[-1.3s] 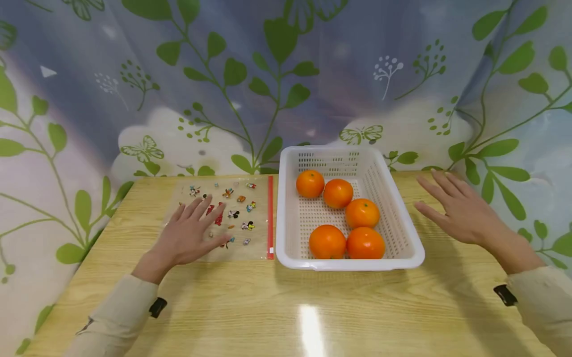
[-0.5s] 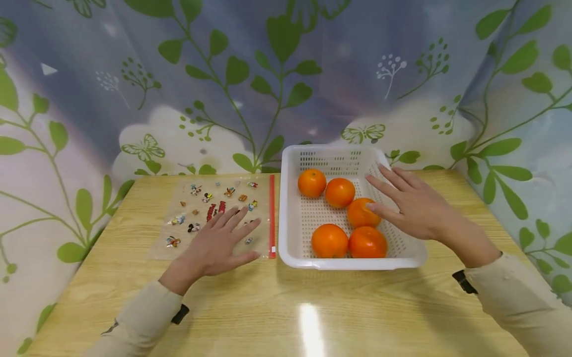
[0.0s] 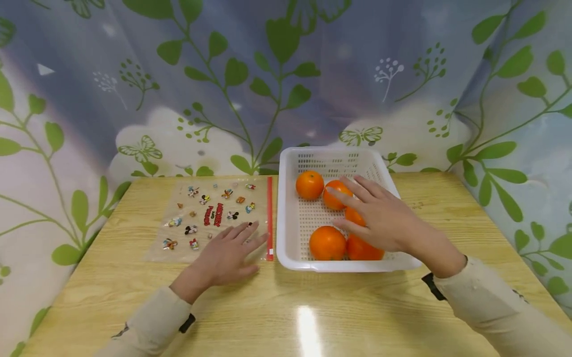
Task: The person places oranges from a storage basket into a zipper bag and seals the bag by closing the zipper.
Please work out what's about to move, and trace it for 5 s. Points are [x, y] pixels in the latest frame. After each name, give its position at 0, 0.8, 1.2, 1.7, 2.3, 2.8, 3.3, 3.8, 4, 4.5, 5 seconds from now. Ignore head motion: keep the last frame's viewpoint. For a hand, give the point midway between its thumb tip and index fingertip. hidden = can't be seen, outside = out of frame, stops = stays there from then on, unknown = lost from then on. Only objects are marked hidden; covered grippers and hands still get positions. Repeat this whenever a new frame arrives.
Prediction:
left hand: [266, 246] [265, 250] [265, 251] [264, 249] [263, 230] [273, 213] [271, 211] [261, 206] [258, 201] [247, 184] [252, 182]

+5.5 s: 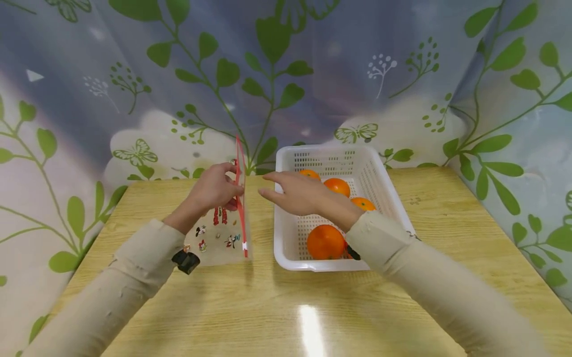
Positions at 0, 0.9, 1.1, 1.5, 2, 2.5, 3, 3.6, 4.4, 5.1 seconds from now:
clear cartoon-print zipper bag with red seal: [215, 217] [217, 220] [219, 219] [224, 217] [229, 206] [227, 203] [229, 206] stops
left hand: [245, 181] [246, 183] [246, 180] [241, 180] [224, 179] [200, 174] [215, 184] [217, 176] [215, 167] [217, 170]
right hand: [262, 184] [247, 184] [251, 189] [254, 189] [272, 187] [285, 186] [268, 191] [268, 195] [304, 199] [317, 243]

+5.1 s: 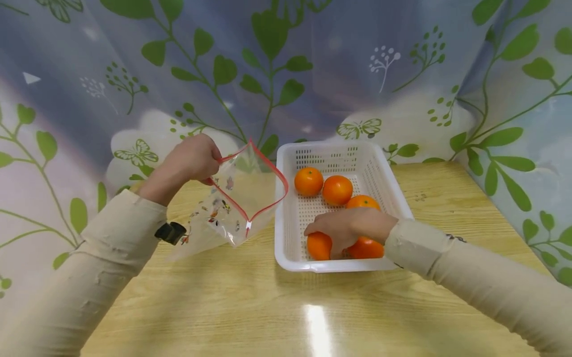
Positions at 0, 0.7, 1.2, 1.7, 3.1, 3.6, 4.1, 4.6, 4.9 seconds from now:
orange: [324, 243] [317, 179] [267, 187] [264, 203] [216, 211] stops
orange: [366, 246] [366, 246] [366, 246] [366, 246] [366, 246] [365, 242] [365, 243] [366, 241] [358, 227]
left hand: [215, 171] [221, 174] [220, 170] [230, 173] [230, 169] [236, 168] stops
right hand: [319, 242] [309, 177] [266, 185] [262, 200] [345, 225] [355, 243] [356, 242] [356, 239] [348, 224]

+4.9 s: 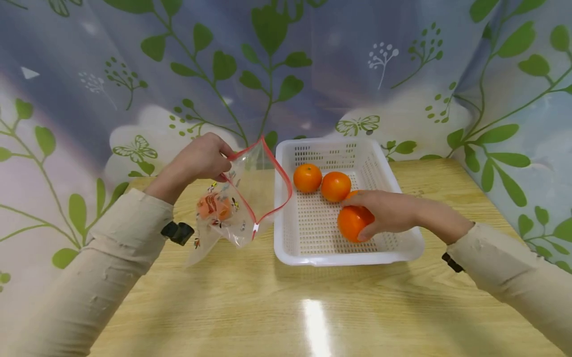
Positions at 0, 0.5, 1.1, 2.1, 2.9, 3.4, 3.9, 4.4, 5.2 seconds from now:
orange: [357, 222] [316, 186] [270, 183] [265, 201] [212, 225] [214, 226] stops
orange: [355, 197] [355, 197] [355, 197] [355, 197] [355, 197] [355, 197] [362, 205] [359, 206] [332, 164]
left hand: [235, 164] [235, 162] [237, 164] [238, 164] [240, 159] [239, 156] [243, 155] stops
right hand: [346, 220] [311, 183] [268, 180] [261, 198] [336, 194] [348, 200] [352, 207] [351, 208] [318, 167]

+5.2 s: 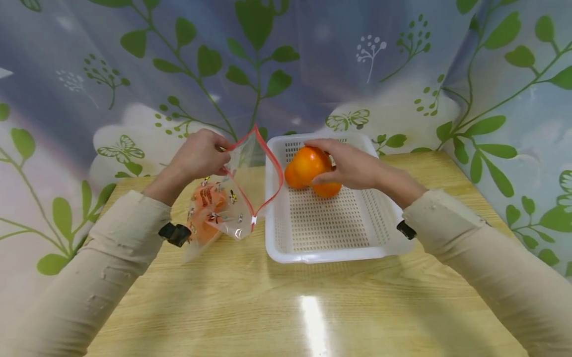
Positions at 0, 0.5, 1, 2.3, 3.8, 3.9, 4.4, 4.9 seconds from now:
orange: [312, 166] [270, 152] [263, 154] [237, 217] stops
orange: [326, 186] [326, 186] [326, 186] hidden [326, 187] [326, 187] [326, 185] [305, 156]
right hand: [308, 164] [272, 155] [263, 156] [272, 162] [322, 188] [323, 188] [322, 183] [305, 159]

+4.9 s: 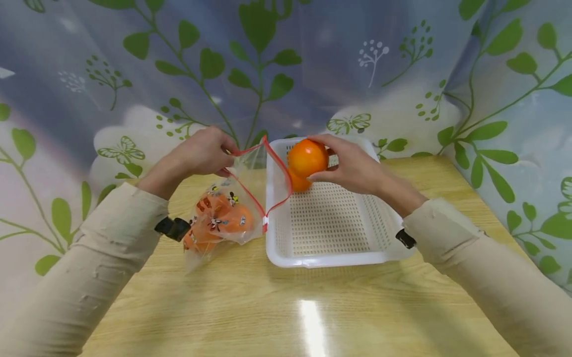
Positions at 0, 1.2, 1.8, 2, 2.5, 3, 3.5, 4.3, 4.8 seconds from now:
orange: [307, 160] [266, 172] [263, 171] [261, 171] [252, 180] [249, 195] [248, 195] stops
right hand: [306, 162] [267, 174] [265, 174] [264, 174] [262, 176] [287, 166] [306, 170] [290, 179] [293, 177]

